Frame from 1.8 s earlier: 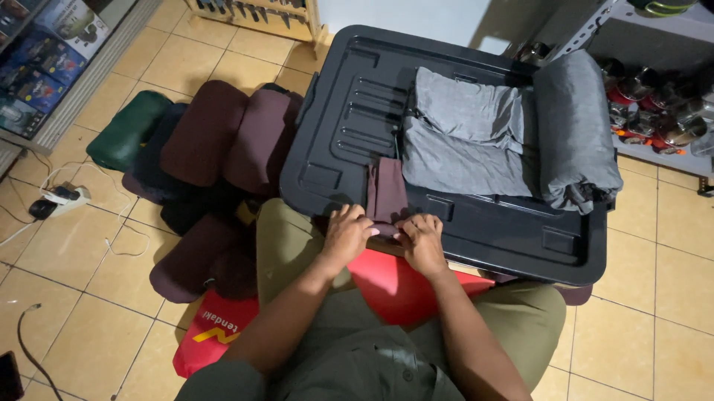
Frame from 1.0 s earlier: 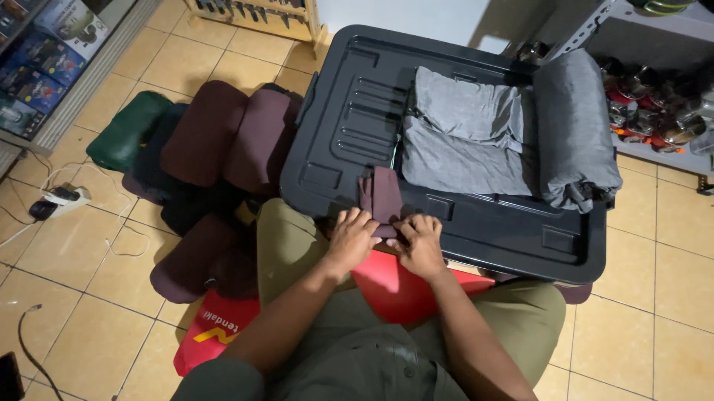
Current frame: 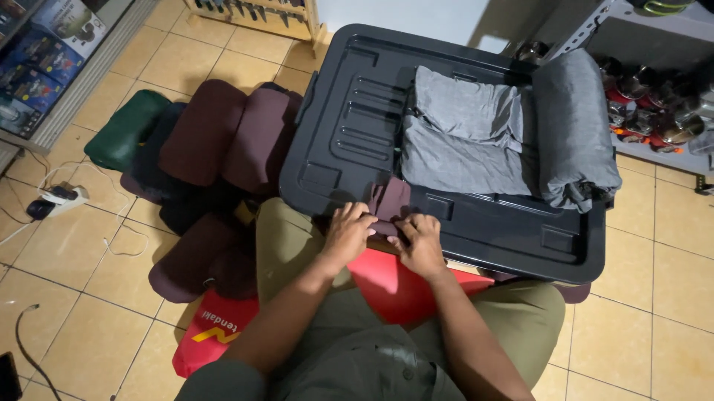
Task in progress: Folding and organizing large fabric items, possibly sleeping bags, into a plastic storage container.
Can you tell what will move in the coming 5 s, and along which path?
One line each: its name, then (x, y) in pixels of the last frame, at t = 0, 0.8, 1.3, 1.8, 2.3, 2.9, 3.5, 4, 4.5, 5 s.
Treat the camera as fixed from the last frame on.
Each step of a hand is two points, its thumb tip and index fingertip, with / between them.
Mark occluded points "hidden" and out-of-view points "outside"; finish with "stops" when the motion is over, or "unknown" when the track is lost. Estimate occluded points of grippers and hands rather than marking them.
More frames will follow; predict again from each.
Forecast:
maroon drawstring stuff sack: (387, 209) (385, 213) (387, 213) (387, 220) (387, 219) (385, 226) (389, 231) (394, 231) (411, 247) (404, 219)
left hand: (371, 232)/(374, 223) (373, 222)/(367, 222) (376, 234)/(378, 221) (375, 226)/(377, 222) (375, 226)/(373, 221) (374, 233)/(376, 224) (385, 242)/(388, 225) (387, 239)/(385, 223) (416, 253)/(420, 247) (409, 233)/(397, 224)
right hand: (389, 239)/(397, 226) (388, 241)/(396, 226) (393, 237)/(397, 219) (391, 234)/(397, 230) (386, 241)/(389, 222) (387, 240)/(391, 225) (390, 233)/(393, 221) (390, 240)/(401, 217) (410, 245)/(413, 248) (418, 238)/(420, 235)

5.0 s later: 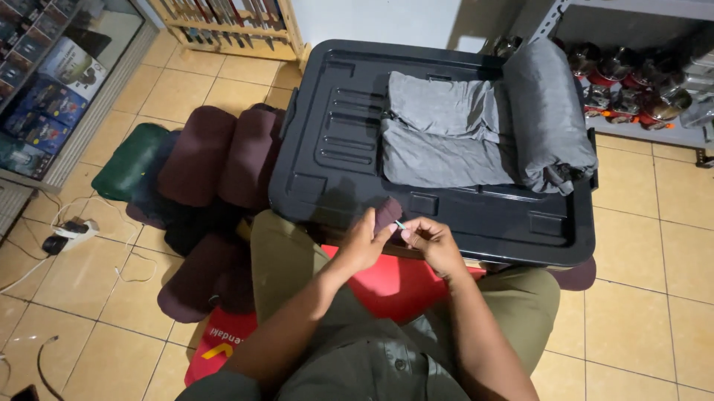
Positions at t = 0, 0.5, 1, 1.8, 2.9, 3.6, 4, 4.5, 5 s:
maroon drawstring stuff sack: (386, 216) (383, 218) (383, 216) (379, 235) (380, 222) (382, 222) (378, 224) (370, 218) (365, 230)
left hand: (392, 229)/(381, 222) (386, 229)/(376, 226) (394, 225)/(389, 224) (385, 237)/(376, 242) (389, 210)/(387, 212) (394, 219)/(382, 219) (400, 227)/(383, 220) (376, 219)/(360, 209) (390, 243)/(381, 227)
right hand: (402, 233)/(403, 230) (405, 235)/(406, 233) (428, 226)/(426, 225) (390, 238)/(390, 227) (389, 236)/(395, 222) (397, 237)/(406, 217) (394, 242)/(405, 219) (411, 237)/(418, 219) (407, 240)/(404, 224)

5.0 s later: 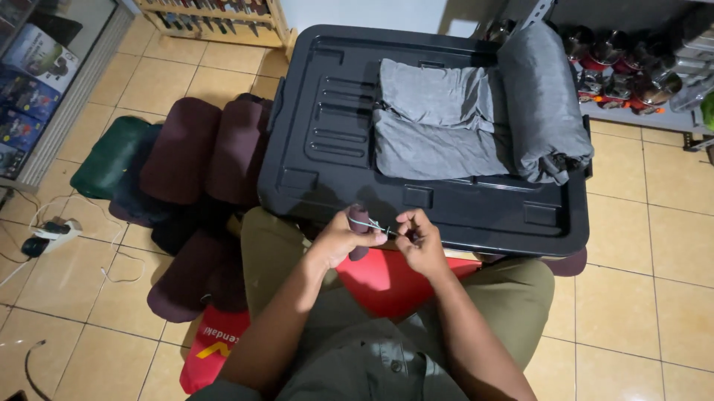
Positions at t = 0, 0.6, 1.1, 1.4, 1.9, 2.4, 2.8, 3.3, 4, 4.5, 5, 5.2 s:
maroon drawstring stuff sack: (358, 228) (364, 233) (366, 237) (358, 231) (365, 232) (381, 302) stops
gray sleeping bag: (481, 116) (481, 116) (481, 116) (481, 116) (481, 116) (481, 116) (479, 115) (389, 158) (403, 167) (427, 174) (437, 170) (436, 173)
left hand: (384, 242)/(374, 226) (390, 238)/(386, 216) (392, 247)/(388, 229) (382, 232)/(377, 226) (373, 242)/(366, 230) (400, 247)/(409, 249) (403, 158)/(383, 153) (288, 175)/(275, 164) (341, 173)/(324, 146) (334, 169)/(311, 142) (277, 152)/(268, 111) (279, 136)/(282, 125)
right hand: (401, 238)/(398, 221) (396, 239)/(391, 222) (397, 239)/(398, 220) (405, 241)/(409, 221) (405, 245)/(401, 230) (505, 175)/(542, 160) (519, 163)/(561, 132) (474, 204)/(495, 197) (534, 243)/(592, 210) (603, 231)/(596, 252) (572, 218)/(593, 174) (572, 196)/(578, 171)

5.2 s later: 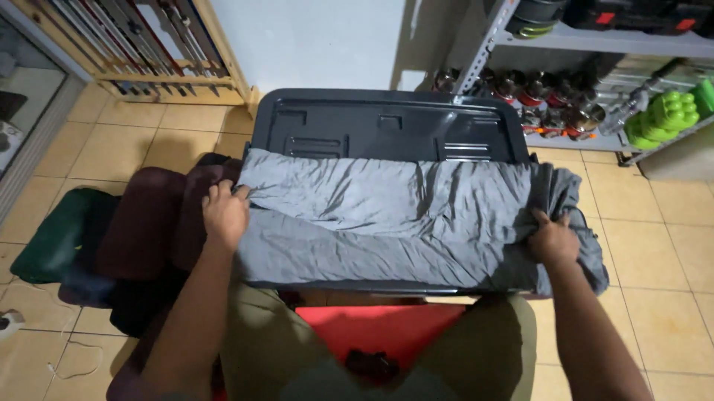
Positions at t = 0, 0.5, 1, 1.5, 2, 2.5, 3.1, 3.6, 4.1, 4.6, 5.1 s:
gray sleeping bag: (407, 225) (408, 188) (406, 199) (396, 241) (393, 237) (396, 238) (388, 233) (398, 224) (389, 227) (394, 232) (395, 240)
left hand: (247, 203)/(248, 192) (285, 133)/(242, 107) (275, 230)/(273, 207) (246, 336)/(255, 318) (322, 269)/(304, 247) (318, 267)/(301, 243) (339, 254)/(321, 232) (335, 232)/(330, 208) (352, 246)/(346, 222) (235, 279)/(193, 266) (196, 303)/(198, 301)
right hand: (535, 233)/(535, 208) (539, 151)/(551, 134) (497, 241)/(495, 217) (526, 363)/(521, 340) (521, 311)/(526, 294) (338, 320)/(329, 278) (533, 237)/(560, 229) (435, 247)/(442, 220) (397, 260)/(403, 230) (580, 316)/(569, 327) (559, 345)/(549, 329)

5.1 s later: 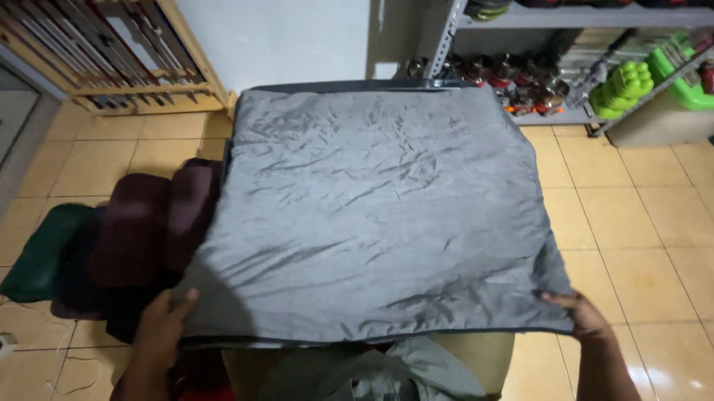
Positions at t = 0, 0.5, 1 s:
gray sleeping bag: (379, 217) (370, 226) (374, 233)
left hand: (194, 291)/(196, 290) (205, 320)/(200, 334) (168, 316)/(144, 342)
right hand: (540, 298)/(531, 286) (524, 276)/(510, 274) (582, 306)/(571, 306)

